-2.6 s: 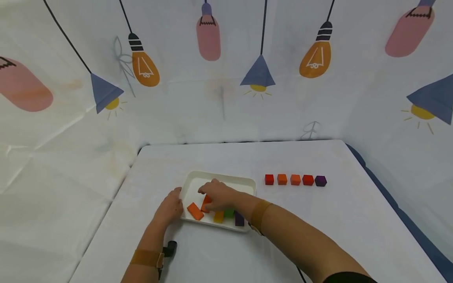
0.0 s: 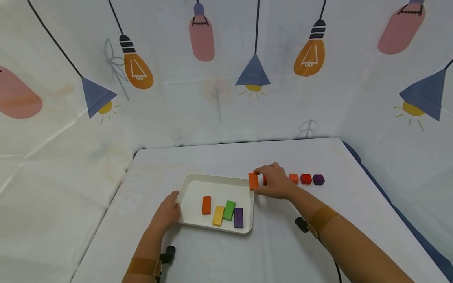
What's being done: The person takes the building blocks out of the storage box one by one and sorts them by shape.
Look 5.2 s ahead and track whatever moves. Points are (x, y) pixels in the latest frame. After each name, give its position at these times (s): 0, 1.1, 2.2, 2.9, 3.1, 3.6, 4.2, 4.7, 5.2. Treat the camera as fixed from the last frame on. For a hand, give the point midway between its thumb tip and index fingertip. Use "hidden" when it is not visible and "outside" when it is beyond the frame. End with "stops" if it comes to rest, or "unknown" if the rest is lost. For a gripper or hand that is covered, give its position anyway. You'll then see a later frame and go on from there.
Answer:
orange rectangular block: (253, 181) (270, 199) hidden (271, 199) stops
orange rectangular block: (206, 205) (206, 205) (206, 205) (206, 205) (206, 205) (207, 204) (229, 193) (255, 188) (274, 192)
right hand: (254, 183) (272, 204) (249, 196) (208, 207) (207, 210) (208, 208) (229, 196) (257, 191) (276, 194)

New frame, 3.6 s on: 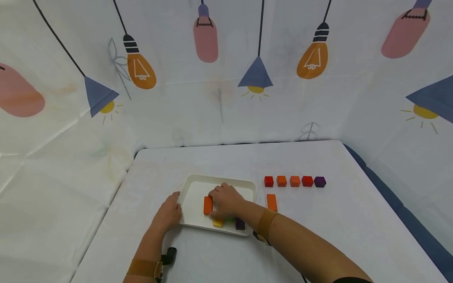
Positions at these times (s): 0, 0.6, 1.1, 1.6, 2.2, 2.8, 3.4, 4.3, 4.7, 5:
orange rectangular block: (208, 205) (230, 195) (256, 190) (275, 195) (284, 199) stops
green rectangular block: (229, 219) (229, 219) (229, 219) (229, 219) (229, 219) (229, 219) (229, 219) (230, 210) (231, 208) (233, 205)
right hand: (209, 209) (230, 198) (258, 193) (278, 196) (287, 204) (288, 205) (278, 199) (230, 215) (231, 212) (233, 208)

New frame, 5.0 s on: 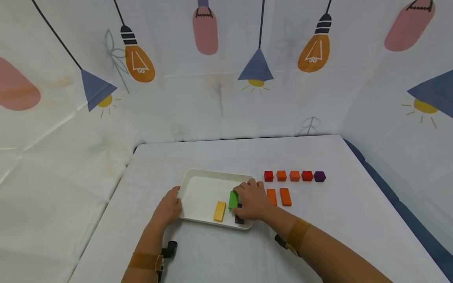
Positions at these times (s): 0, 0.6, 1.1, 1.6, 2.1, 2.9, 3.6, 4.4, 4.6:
green rectangular block: (234, 200) (252, 190) (281, 189) (300, 194) stops
right hand: (233, 203) (252, 193) (282, 191) (301, 197) (301, 200) (262, 195) (224, 210) (221, 217) (222, 214)

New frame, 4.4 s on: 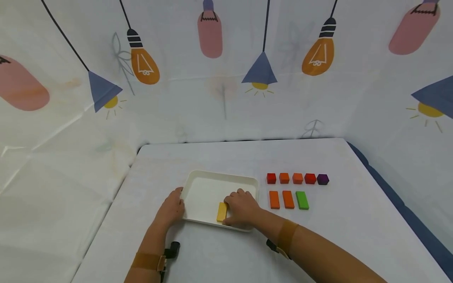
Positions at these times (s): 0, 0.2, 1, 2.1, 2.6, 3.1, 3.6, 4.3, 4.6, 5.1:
yellow rectangular block: (222, 211) (223, 210) (261, 196) (316, 199) stops
right hand: (223, 218) (225, 215) (263, 200) (319, 204) (319, 205) (319, 206) (312, 199) (248, 207) (243, 216) (244, 218)

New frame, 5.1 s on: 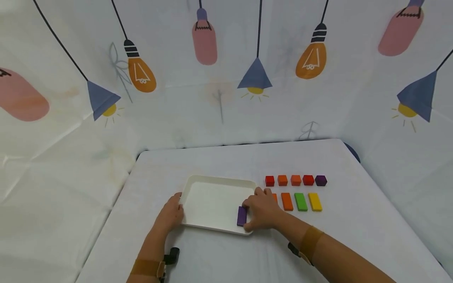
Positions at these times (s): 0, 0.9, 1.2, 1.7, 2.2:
purple rectangular block: (242, 216) (288, 200) (317, 199) (328, 203) (330, 202)
right hand: (243, 221) (292, 203) (321, 204) (334, 208) (334, 207)

